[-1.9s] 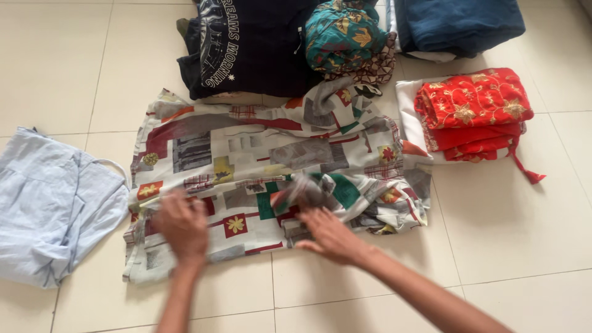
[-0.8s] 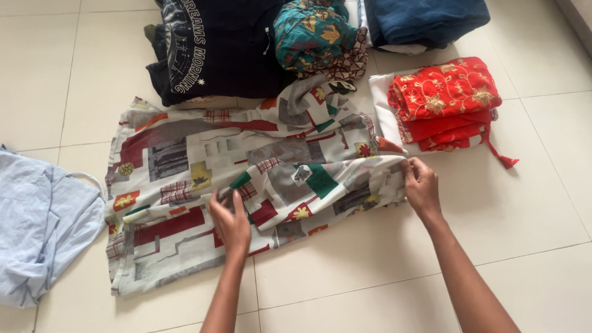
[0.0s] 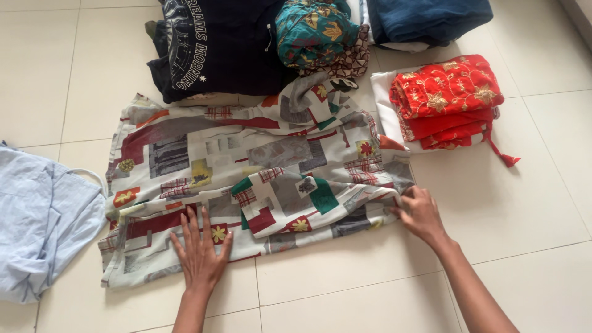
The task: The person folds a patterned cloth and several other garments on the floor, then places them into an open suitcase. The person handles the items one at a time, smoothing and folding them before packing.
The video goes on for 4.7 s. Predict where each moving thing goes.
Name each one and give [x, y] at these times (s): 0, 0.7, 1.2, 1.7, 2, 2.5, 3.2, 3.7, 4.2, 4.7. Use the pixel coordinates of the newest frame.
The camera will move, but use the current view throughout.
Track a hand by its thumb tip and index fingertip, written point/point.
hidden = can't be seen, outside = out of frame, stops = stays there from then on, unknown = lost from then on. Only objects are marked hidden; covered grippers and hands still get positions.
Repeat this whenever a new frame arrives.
grey patchwork patterned shirt: [257, 180] [255, 179] [250, 177] [253, 183] [253, 176] [255, 192] [254, 200] [252, 201] [248, 197] [249, 197]
left hand: [233, 236]/[202, 209] [202, 231]/[169, 207] [163, 205]/[137, 200] [172, 138]/[174, 113] [178, 129]/[177, 123] [127, 205]/[127, 208] [126, 221]/[133, 195] [174, 196]/[157, 181] [161, 178]/[139, 156] [312, 234]/[303, 205]
right hand: [392, 210]/[399, 206] [307, 233]/[297, 200] [330, 120]/[336, 107] [292, 115]/[301, 94] [318, 71]/[320, 72] [324, 198]/[328, 194] [357, 133]/[367, 125] [356, 142]/[352, 144] [342, 169]/[356, 155] [310, 201]/[307, 197]

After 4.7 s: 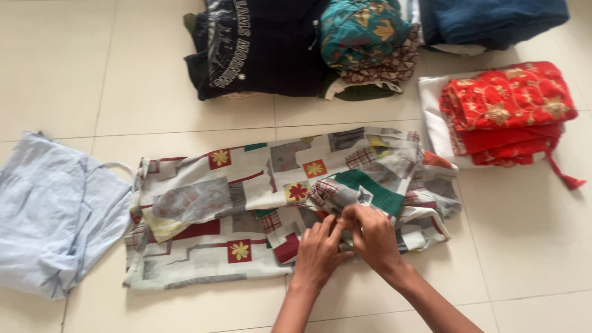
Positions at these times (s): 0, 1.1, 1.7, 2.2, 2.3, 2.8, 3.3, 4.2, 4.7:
left hand: [349, 254]/[341, 222] [331, 267]/[321, 250] [332, 242]/[313, 222] [339, 260]/[337, 245] [336, 257]/[327, 239] [331, 265]/[311, 253] [341, 257]/[337, 244] [357, 275]/[323, 215] [328, 270]/[316, 249]
right hand: [350, 220]/[348, 215] [405, 181]/[400, 184] [347, 233]/[349, 224] [364, 264]/[360, 251] [367, 262]/[360, 251] [363, 252]/[366, 248] [357, 252]/[358, 233] [376, 224]/[364, 220] [391, 216]/[382, 210]

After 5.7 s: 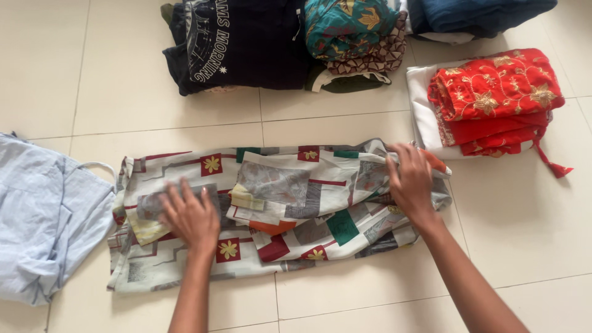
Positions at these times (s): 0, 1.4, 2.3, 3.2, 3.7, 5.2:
grey patchwork patterned shirt: [276, 210] [282, 210] [280, 211] [284, 208] [281, 208] [321, 205]
left hand: [205, 189]/[184, 178] [157, 214]/[106, 227] [153, 155]/[132, 138] [112, 143]/[116, 150] [122, 193]/[97, 209] [297, 218]/[297, 200]
right hand: [386, 162]/[390, 148] [311, 218]/[306, 183] [309, 215]/[303, 182] [311, 215]/[303, 183] [310, 216]/[304, 183] [289, 195]/[304, 158]

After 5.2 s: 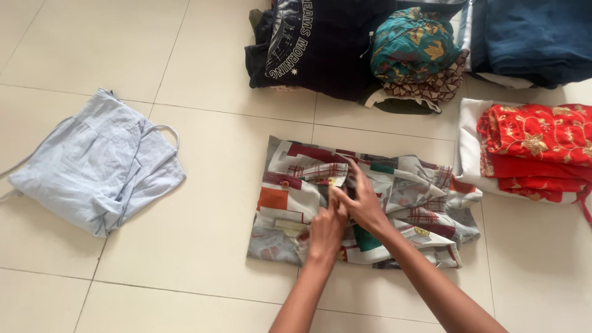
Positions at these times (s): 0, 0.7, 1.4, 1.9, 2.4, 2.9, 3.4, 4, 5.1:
grey patchwork patterned shirt: [359, 208] [361, 207] [362, 207] [364, 209] [370, 209] [388, 205] [409, 197] [419, 208] [372, 188]
left hand: [333, 216]/[336, 199] [364, 233]/[362, 222] [323, 190]/[326, 185] [340, 180]/[330, 168] [289, 183]/[266, 186] [310, 184]/[309, 183] [415, 257]/[425, 224] [395, 205]/[366, 199] [366, 247]/[364, 232]
right hand: [333, 190]/[352, 162] [361, 191]/[355, 175] [348, 177]/[359, 168] [352, 202]/[361, 181] [325, 223]/[323, 200] [350, 193]/[346, 180] [440, 178]/[439, 167] [422, 210]/[439, 187] [461, 252]/[460, 242]

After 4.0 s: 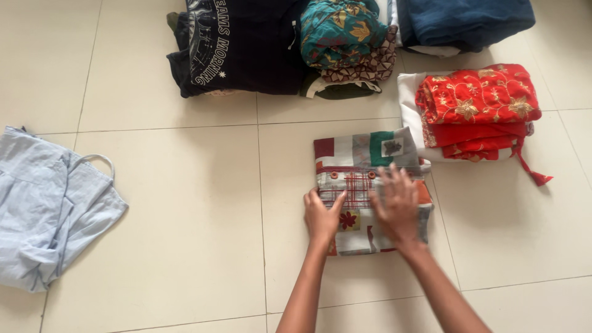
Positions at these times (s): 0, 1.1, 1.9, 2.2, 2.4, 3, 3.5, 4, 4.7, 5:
grey patchwork patterned shirt: [368, 192] [319, 183] [314, 182] [319, 183] [318, 184] [313, 182] [313, 182] [314, 181] [314, 188] [318, 184]
left hand: [345, 194]/[318, 193] [323, 242]/[319, 227] [251, 156]/[250, 158] [270, 150]/[259, 148] [324, 162]/[298, 163] [300, 171]/[304, 170] [326, 172]/[312, 162] [326, 159]/[312, 143] [272, 139]/[271, 148] [265, 145]/[273, 144]
right hand: [371, 194]/[383, 168] [414, 226]/[413, 215] [342, 131]/[351, 126] [354, 117]/[354, 114] [346, 141]/[347, 138] [320, 156]/[324, 152] [358, 180]/[357, 174] [372, 207]/[373, 196] [317, 125]/[326, 123] [357, 117]/[349, 120]

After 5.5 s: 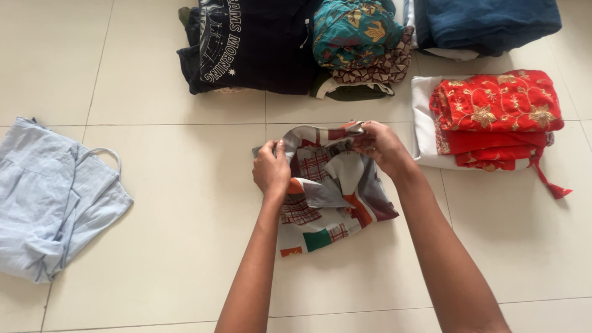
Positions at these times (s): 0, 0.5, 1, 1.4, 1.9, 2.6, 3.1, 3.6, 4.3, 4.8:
grey patchwork patterned shirt: [327, 188] [328, 189] [329, 191] [323, 192] [323, 187] [339, 188] [395, 166] [506, 104] [513, 114] [513, 114]
left hand: [280, 141]/[279, 145] [273, 145]/[283, 146] [272, 142]/[284, 140] [281, 143]/[282, 141] [279, 161]/[249, 153] [306, 180]/[291, 170] [353, 146]/[348, 137] [452, 109]/[421, 96] [349, 155]/[340, 142] [213, 182]/[188, 165]
right hand: [365, 124]/[358, 131] [367, 130]/[358, 134] [376, 127]/[361, 132] [366, 131]/[344, 139] [357, 153]/[372, 130] [365, 170]/[361, 161] [422, 153]/[418, 146] [533, 103]/[566, 71] [415, 130]/[434, 97] [274, 169]/[270, 145]

